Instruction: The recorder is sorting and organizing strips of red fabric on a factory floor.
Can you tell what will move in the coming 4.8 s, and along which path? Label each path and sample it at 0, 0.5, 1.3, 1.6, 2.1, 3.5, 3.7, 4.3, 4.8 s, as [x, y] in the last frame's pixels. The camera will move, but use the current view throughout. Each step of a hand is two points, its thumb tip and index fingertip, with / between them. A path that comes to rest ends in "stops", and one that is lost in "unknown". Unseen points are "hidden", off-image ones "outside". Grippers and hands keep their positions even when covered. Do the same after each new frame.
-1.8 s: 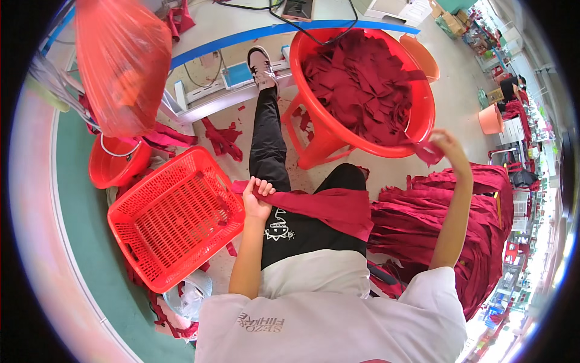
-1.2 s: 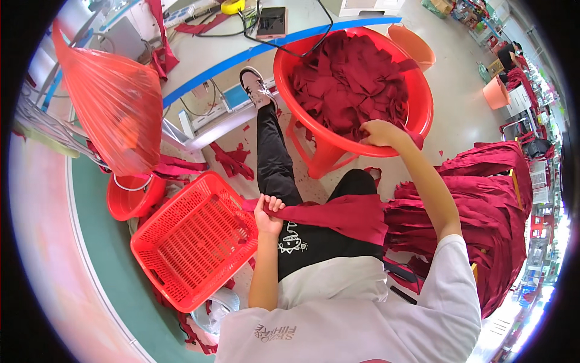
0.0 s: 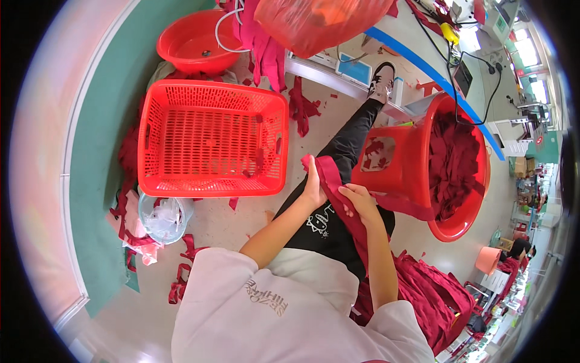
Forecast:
bundle of red fabric strips: [352, 218] [356, 223] [353, 221] [357, 226] [358, 242] [355, 227] stops
red fabric strip: [390, 201] [398, 203] [393, 204] [395, 208] [377, 201] hidden hidden hidden hidden
red fabric strip: hidden hidden hidden hidden hidden hidden [428, 151] [543, 215] [480, 211]
left hand: [313, 157]/[335, 165] [319, 158]/[332, 171] [307, 157]/[335, 165] [327, 160]/[332, 169] [309, 163]/[316, 170] [318, 157]/[321, 168] [315, 159]/[318, 170] [320, 159]/[322, 170] [322, 161]/[324, 171]
right hand: [342, 187]/[341, 196] [353, 182]/[348, 182] [347, 187]/[345, 195] [348, 190]/[349, 197] [349, 220]/[353, 213] [437, 162]/[440, 153] [431, 143]/[430, 139] unknown

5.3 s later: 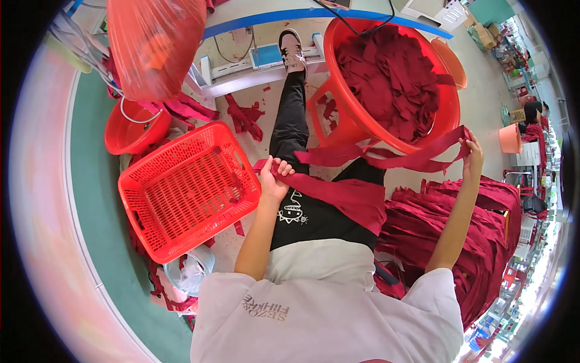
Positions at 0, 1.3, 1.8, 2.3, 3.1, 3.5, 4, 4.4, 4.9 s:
red fabric strip: [408, 161] [418, 217] [355, 179] [358, 179] [310, 140] [342, 194] [358, 202] [361, 199] [367, 215]
left hand: [271, 156]/[277, 163] [283, 153]/[299, 157] [276, 154]/[290, 156] [277, 154]/[288, 158] [280, 153]/[292, 162] [261, 156]/[289, 154] [276, 157]/[281, 161] [272, 155]/[281, 159] [263, 159]/[269, 170]
right hand: [469, 140]/[469, 129] [428, 361]/outside [399, 232]/[397, 237] [369, 174]/[368, 174] [326, 147]/[314, 137] [351, 198]/[355, 205] [379, 206]/[382, 212] [396, 201]/[395, 201] [425, 239]/[427, 238]

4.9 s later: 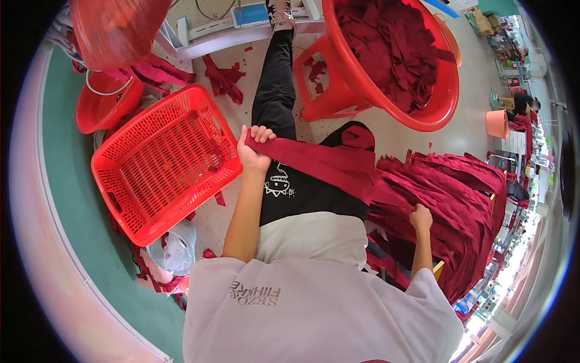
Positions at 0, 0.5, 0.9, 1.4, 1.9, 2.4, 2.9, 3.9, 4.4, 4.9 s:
bundle of red fabric strips: [328, 163] [331, 161] [327, 163] [340, 165] [341, 164] [346, 166] [330, 164] [327, 163] [331, 165] [332, 166]
red fabric strip: [358, 186] [372, 198] [351, 184] hidden hidden hidden hidden hidden hidden hidden
red fabric strip: hidden hidden hidden hidden hidden hidden hidden [460, 52] [382, 78] [379, 77]
left hand: [245, 124]/[252, 137] [244, 125]/[250, 136] [245, 126]/[250, 135] [246, 125]/[254, 136] [264, 123]/[279, 116] [250, 125]/[254, 136] [254, 122]/[256, 133] stops
right hand: [413, 212]/[415, 212] [475, 235]/[469, 234] [409, 221]/[414, 215] [276, 162]/[285, 145] [276, 153]/[276, 141] [288, 163]/[300, 150] [390, 65]/[390, 53] [507, 80]/[508, 66] [388, 86]/[383, 76] [382, 80]/[385, 81]

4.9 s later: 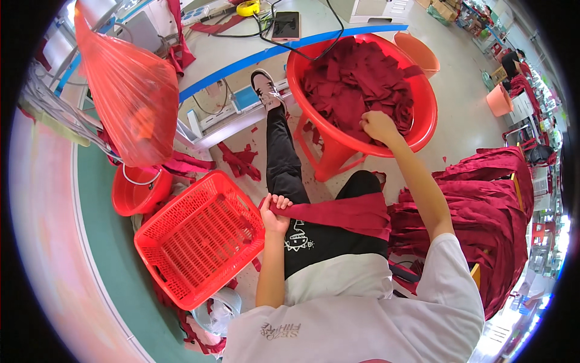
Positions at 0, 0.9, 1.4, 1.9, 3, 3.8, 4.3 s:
bundle of red fabric strips: [343, 214] [336, 213] [325, 214] [329, 209] [317, 213] stops
red fabric strip: [359, 123] [355, 202] [325, 169] [321, 167] [321, 169] [321, 165] [322, 164]
left hand: [270, 194]/[274, 202] [271, 192]/[276, 200] [273, 192]/[280, 194] [270, 193]/[279, 190] [260, 194]/[274, 201] [258, 200]/[281, 184] [272, 192]/[276, 195]
right hand: [361, 124]/[365, 123] [478, 259]/[440, 260] [284, 198]/[285, 206] [263, 198]/[255, 201] [303, 194]/[297, 200] [292, 191]/[289, 198] [296, 188]/[295, 195]

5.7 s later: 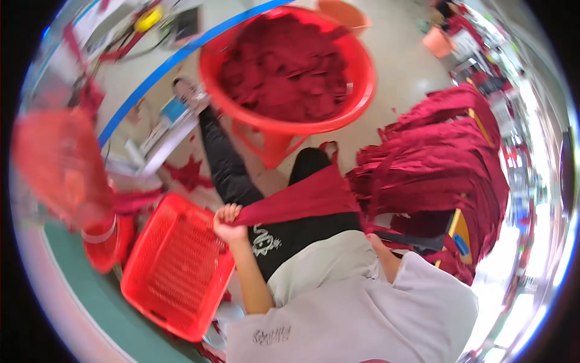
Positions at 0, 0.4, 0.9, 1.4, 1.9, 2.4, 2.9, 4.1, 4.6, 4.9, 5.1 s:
bundle of red fabric strips: [299, 200] [298, 199] [281, 203] [287, 206] [286, 206] [289, 204] [288, 205] [310, 201] [310, 196] [299, 203] [308, 198]
red fabric strip: hidden hidden hidden hidden [252, 102] [258, 97] [252, 86] [258, 167] [263, 162] [275, 147] [288, 147]
left hand: [214, 216]/[218, 224] [210, 217]/[213, 219] [207, 219]/[210, 223] [213, 219]/[218, 223] [213, 216]/[218, 220] [214, 216]/[219, 220] [215, 214]/[220, 219] [241, 205]/[251, 201] [261, 209]/[261, 201] [250, 211]/[250, 213] [265, 207]/[263, 209]
right hand: [358, 236]/[359, 236] [358, 150]/[357, 148] [236, 109]/[235, 99] [253, 94]/[250, 93] [255, 88]/[248, 82] [270, 80]/[267, 89] [254, 91]/[259, 92] [286, 262]/[280, 260] [304, 237]/[301, 240] [336, 218]/[338, 220] [357, 218]/[365, 206]

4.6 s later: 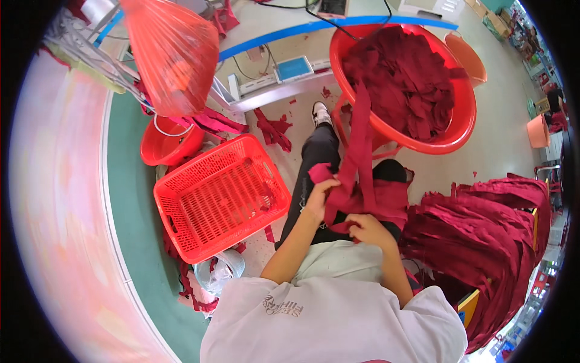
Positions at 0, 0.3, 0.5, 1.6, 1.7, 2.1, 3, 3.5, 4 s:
bundle of red fabric strips: [381, 198] [368, 198] [378, 199] [387, 202] [393, 202] [379, 202] [383, 197] [376, 195] [377, 196]
red fabric strip: [359, 145] [375, 139] [385, 146] [372, 163] [378, 162] [400, 191] [370, 214] [370, 206] [397, 213]
left hand: [334, 182]/[338, 176] [324, 179]/[323, 180] [338, 183]/[335, 183] [356, 176]/[359, 189] [374, 189]/[368, 196] [392, 225]/[384, 225] [371, 191]/[378, 195] [335, 162]/[347, 178] [328, 159]/[340, 172]
right hand: [353, 230]/[348, 231] [388, 233]/[388, 236] [403, 246]/[415, 242] [370, 255]/[376, 254] [380, 262]/[384, 262] [403, 188]/[398, 183] [374, 214]/[371, 220] [371, 215]/[375, 223] [422, 196]/[425, 212]

